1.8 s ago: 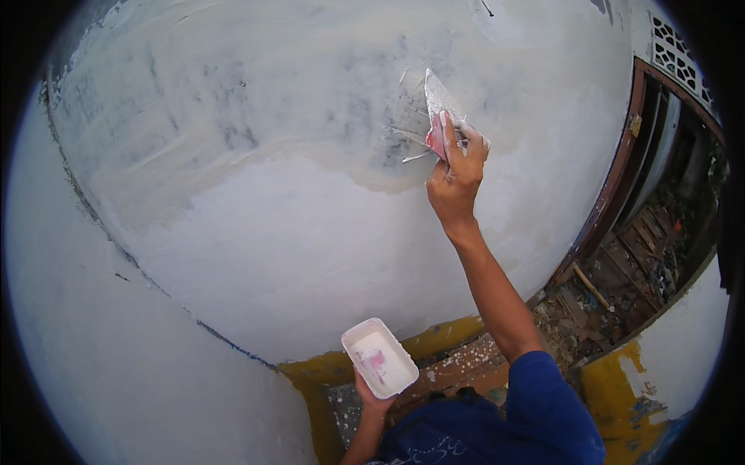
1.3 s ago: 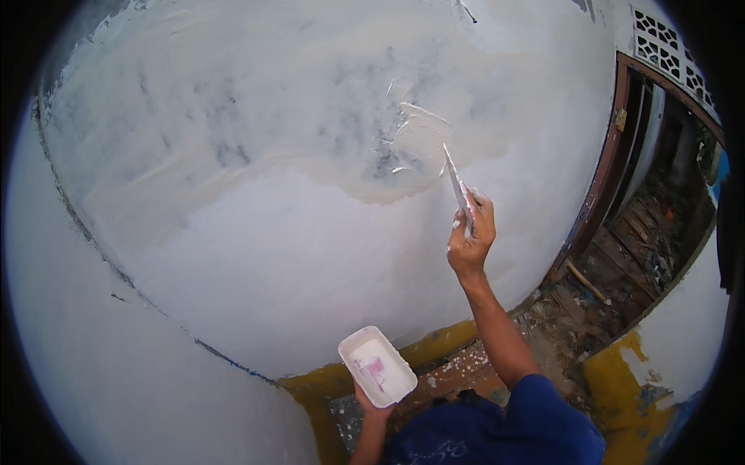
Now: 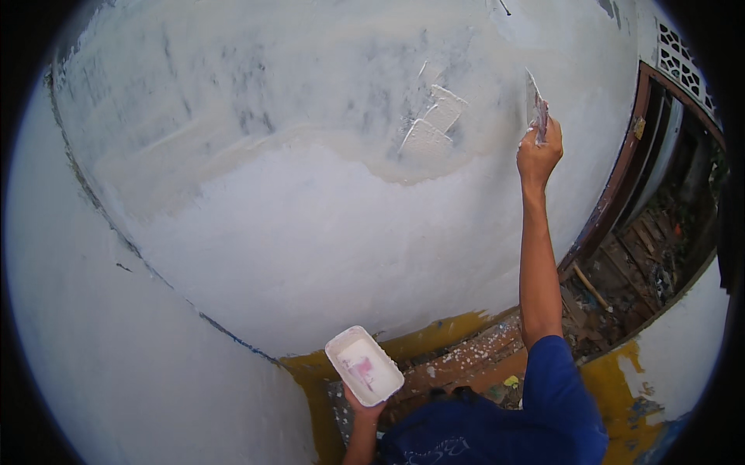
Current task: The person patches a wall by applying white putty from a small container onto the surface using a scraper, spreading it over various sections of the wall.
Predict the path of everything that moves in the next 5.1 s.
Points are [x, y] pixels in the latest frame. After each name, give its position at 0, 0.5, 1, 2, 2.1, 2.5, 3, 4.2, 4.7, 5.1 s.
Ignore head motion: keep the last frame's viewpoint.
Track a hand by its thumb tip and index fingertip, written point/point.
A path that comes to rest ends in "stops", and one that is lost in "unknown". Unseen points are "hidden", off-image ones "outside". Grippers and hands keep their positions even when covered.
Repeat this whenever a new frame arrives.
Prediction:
red putty scraper: [537, 108] [406, 185] [483, 162] [421, 140] [369, 196] [407, 185] [498, 122] [422, 221] [506, 145] [488, 181]
right hand: [530, 133]/[535, 110] [418, 220]/[409, 181] [480, 190]/[484, 160] [436, 173]/[423, 139] [398, 216]/[379, 185] [417, 218]/[405, 184] [501, 150]/[495, 118] [436, 242]/[423, 214] [509, 172]/[506, 144] [477, 209]/[482, 178]

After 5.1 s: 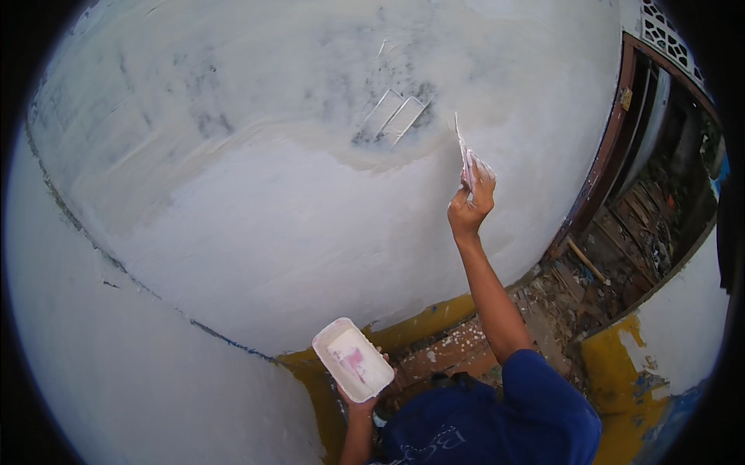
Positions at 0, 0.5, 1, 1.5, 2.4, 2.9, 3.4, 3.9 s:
red putty scraper: [468, 160] [496, 139] [423, 212] [465, 173] [373, 250] [418, 204] [469, 102] [448, 134]
left hand: [338, 365]/[361, 349] [335, 372]/[359, 354] [334, 371]/[358, 353] [330, 377]/[356, 354] stops
right hand: [459, 190]/[460, 158] [492, 174]/[492, 145] [428, 237]/[418, 210] [464, 201]/[462, 175] [390, 270]/[374, 249] [432, 227]/[419, 202] [470, 136]/[465, 104] [437, 176]/[431, 141]

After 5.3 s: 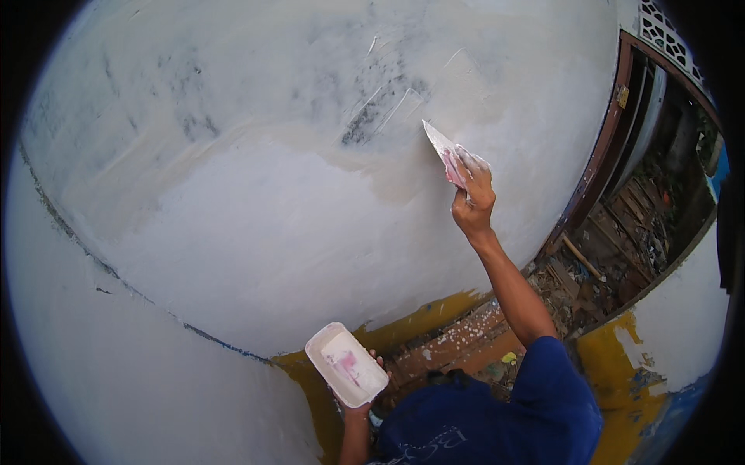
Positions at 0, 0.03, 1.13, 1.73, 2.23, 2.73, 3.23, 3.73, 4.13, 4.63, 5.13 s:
red putty scraper: [452, 158] [461, 156] [415, 196] [436, 181] [399, 231] [510, 136] [542, 85] [478, 122] [449, 185] [408, 201] [383, 185]
left hand: [328, 371]/[356, 351] [328, 371]/[356, 350] [332, 363]/[357, 347] [328, 370]/[355, 351] [329, 367]/[355, 350] [335, 363]/[358, 348] [338, 357]/[362, 342] [332, 361]/[360, 342] [331, 370]/[359, 349] stops
right hand: [468, 176]/[457, 145] [477, 174]/[468, 143] [439, 212]/[422, 185] [444, 208]/[437, 179] [423, 245]/[407, 225] [512, 156]/[510, 133] [544, 105]/[545, 88] [481, 155]/[477, 122] [457, 210]/[450, 180] [430, 225]/[415, 198] [409, 206]/[389, 179]

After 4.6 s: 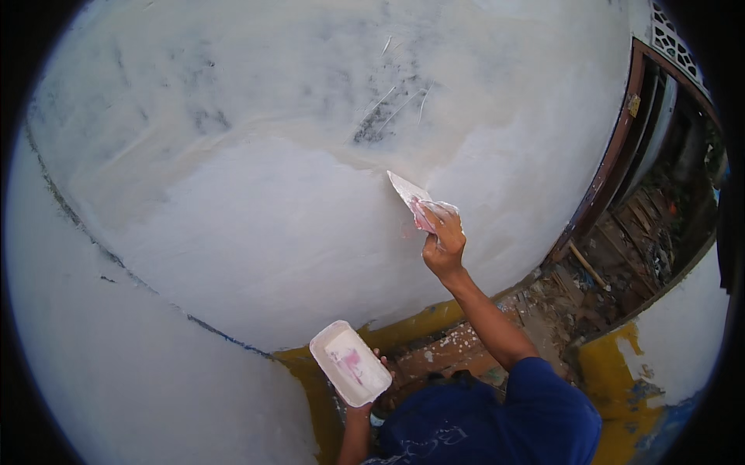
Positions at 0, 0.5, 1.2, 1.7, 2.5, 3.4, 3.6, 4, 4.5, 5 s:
red putty scraper: [418, 202] [393, 185] [489, 115] [418, 170] [378, 150] [426, 138] [411, 129] [469, 87] [459, 41] [376, 135]
white rectangular putty container: [350, 363] [347, 366] [344, 369] [342, 368] [338, 368] [332, 375] [336, 374] stops
left hand: [332, 369]/[361, 350] [333, 369]/[357, 352] [330, 372]/[353, 354] [329, 370]/[352, 354] [327, 370]/[349, 354] [322, 376]/[341, 360] [325, 375]/[344, 360] stops
right hand: [439, 227]/[424, 200] [418, 208]/[400, 179] [479, 155]/[482, 117] [428, 199]/[418, 165] [380, 192]/[364, 161] [417, 181]/[409, 141] [426, 169]/[409, 131] [465, 129]/[462, 89] [463, 81]/[451, 42] [378, 181]/[359, 146]

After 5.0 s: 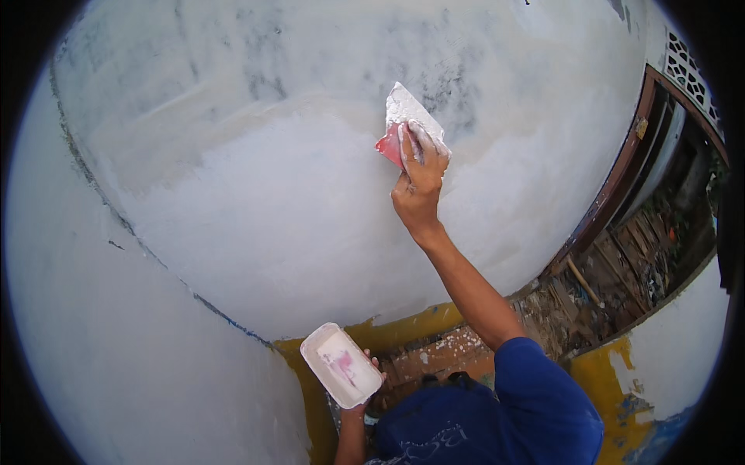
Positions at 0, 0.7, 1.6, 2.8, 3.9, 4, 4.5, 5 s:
red putty scraper: [407, 128] [372, 188] [400, 177] [367, 168] [405, 171] [378, 206] [444, 177] [415, 174]
left hand: [329, 367]/[351, 351] [324, 374]/[346, 357] [322, 372]/[343, 355] [319, 376]/[337, 358] [324, 375]/[344, 358] [324, 375]/[344, 357] [320, 376]/[338, 359] [320, 377]/[338, 359]
right hand: [403, 173]/[392, 135] [385, 223]/[368, 190] [399, 211]/[385, 183] [372, 209]/[362, 170] [396, 210]/[392, 180] [385, 235]/[375, 210] [427, 199]/[441, 170] [404, 207]/[410, 169]

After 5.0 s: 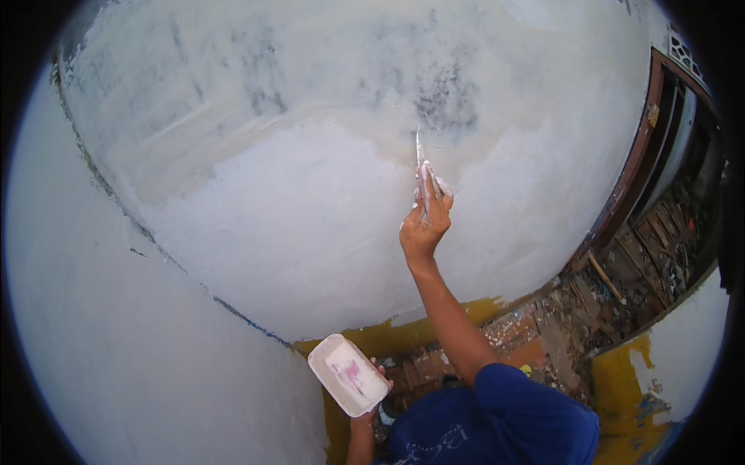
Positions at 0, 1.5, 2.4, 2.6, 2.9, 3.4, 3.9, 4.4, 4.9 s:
red putty scraper: [424, 176] [387, 208] [402, 167] [374, 231] [472, 181] [415, 160] [458, 145] [434, 155] [386, 144]
left hand: [338, 376]/[355, 359] [331, 384]/[348, 365] [336, 380]/[352, 362] [334, 380]/[352, 361] [336, 381]/[354, 362] [332, 387]/[348, 367] stops
right hand: [415, 208]/[418, 171] [407, 232]/[387, 213] [399, 214]/[383, 189] [397, 253]/[379, 232] [458, 198]/[472, 174] [401, 199]/[407, 162] [449, 171]/[461, 147] [421, 175]/[436, 147] [394, 184]/[373, 151]

